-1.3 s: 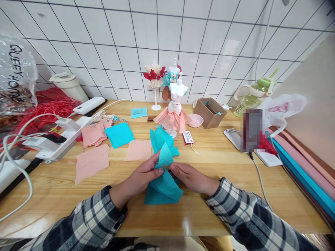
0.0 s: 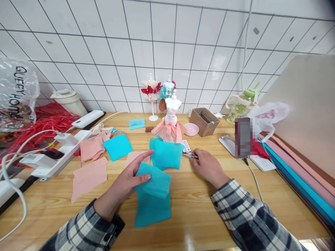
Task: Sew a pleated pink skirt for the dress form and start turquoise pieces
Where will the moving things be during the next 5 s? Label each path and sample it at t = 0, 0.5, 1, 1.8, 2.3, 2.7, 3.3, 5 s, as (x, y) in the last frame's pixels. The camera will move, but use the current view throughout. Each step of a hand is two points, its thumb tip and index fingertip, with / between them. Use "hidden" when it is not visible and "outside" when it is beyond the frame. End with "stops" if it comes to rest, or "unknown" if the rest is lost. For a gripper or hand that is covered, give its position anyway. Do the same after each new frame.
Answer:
long turquoise crepe paper strip: (153, 194) (157, 172) (139, 183) hidden hidden hidden hidden hidden
wide turquoise crepe paper piece: (167, 154) (167, 154) (166, 156) (143, 201) (155, 191) (153, 192) (150, 191) (154, 175)
left hand: (152, 174)/(154, 154) (145, 159)/(148, 153) (147, 161)/(151, 159) (151, 163)/(153, 159) (157, 168)/(162, 166) (154, 168)/(161, 169) (157, 174)/(159, 170) (151, 174)/(159, 170)
right hand: (193, 159)/(193, 156) (191, 157)/(187, 156) (183, 155)/(183, 156) (153, 162)/(153, 166) (159, 171)/(151, 163) (163, 166)/(156, 155) (159, 167)/(161, 166) (185, 145)/(185, 148)

